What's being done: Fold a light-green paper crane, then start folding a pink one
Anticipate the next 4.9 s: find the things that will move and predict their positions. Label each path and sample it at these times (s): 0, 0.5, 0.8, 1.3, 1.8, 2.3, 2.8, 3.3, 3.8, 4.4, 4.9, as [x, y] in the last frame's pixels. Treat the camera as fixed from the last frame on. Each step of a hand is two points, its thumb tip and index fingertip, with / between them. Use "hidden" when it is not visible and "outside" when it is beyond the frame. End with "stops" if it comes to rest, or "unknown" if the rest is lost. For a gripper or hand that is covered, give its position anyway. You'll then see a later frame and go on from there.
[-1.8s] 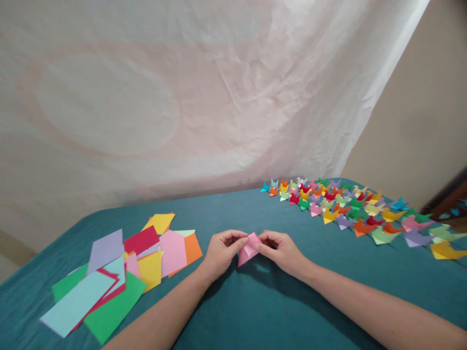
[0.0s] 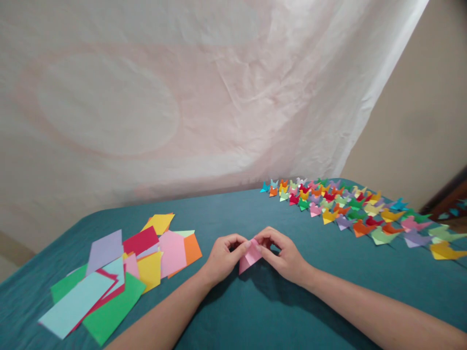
folded pink origami paper: [250, 255] [250, 254] [250, 253] [250, 244] [250, 240] [252, 242] [252, 237] [253, 239] [255, 241] stops
left hand: [251, 244]/[252, 251] [250, 243]/[250, 249] [249, 243]/[249, 248] [248, 239]/[250, 243] [243, 237]/[244, 236] [244, 239]/[247, 238] [250, 247]/[252, 231] [253, 250]/[255, 233] [254, 252]/[259, 234] [255, 254]/[261, 239] [254, 249]/[258, 239]
right hand: [259, 246]/[255, 245] [262, 241]/[259, 241] [258, 241]/[257, 248] [257, 240]/[259, 249] [259, 238]/[259, 245] [257, 243]/[261, 249] [258, 239]/[259, 243] [258, 239]/[257, 243] [259, 239]/[255, 240] [260, 237]/[254, 241] [257, 242]/[252, 248]

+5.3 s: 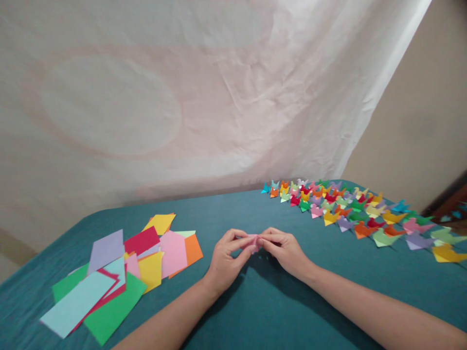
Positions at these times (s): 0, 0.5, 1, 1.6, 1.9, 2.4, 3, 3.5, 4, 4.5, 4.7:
folded pink origami paper: [255, 241] [255, 243] [256, 244] [256, 245] [255, 244] [258, 250] [258, 254] [254, 254] stops
left hand: [254, 247]/[259, 238] [255, 248]/[260, 240] [255, 249]/[260, 240] [256, 249]/[258, 245] [256, 248]/[258, 245] [255, 248]/[259, 253] [255, 250]/[251, 246] [251, 249]/[257, 248] [251, 250]/[256, 249] [250, 252]/[257, 245] [249, 253]/[256, 245]

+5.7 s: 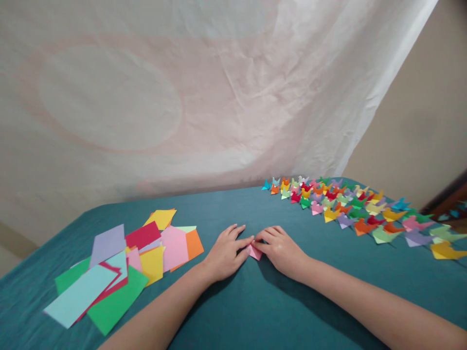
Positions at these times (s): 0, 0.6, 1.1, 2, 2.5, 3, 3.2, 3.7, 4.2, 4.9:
folded pink origami paper: [255, 252] [253, 252] [254, 249] [256, 249] [254, 248] [254, 248] [254, 248] [253, 248] [254, 241] [256, 243]
left hand: [249, 251]/[255, 239] [251, 251]/[255, 239] [250, 251]/[255, 239] [252, 252]/[255, 238] [252, 251]/[254, 236] [253, 254]/[254, 241] [252, 253]/[254, 238] [251, 246]/[253, 245] [249, 236]/[252, 246] [251, 239]/[253, 244]
right hand: [259, 250]/[253, 248] [266, 254]/[256, 255] [278, 261]/[257, 263] [266, 241]/[260, 243] [261, 246]/[263, 245] [259, 251]/[261, 245] [260, 249]/[261, 245] [258, 244]/[260, 248] [261, 239]/[259, 244] [260, 239]/[255, 239]

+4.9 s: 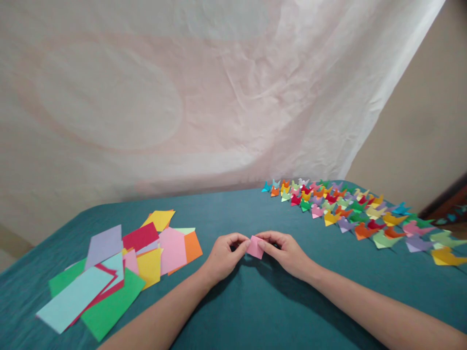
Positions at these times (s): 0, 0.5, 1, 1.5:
right hand: [260, 244]/[255, 243] [263, 238]/[263, 242] [264, 239]/[263, 239] [265, 239]/[266, 238]

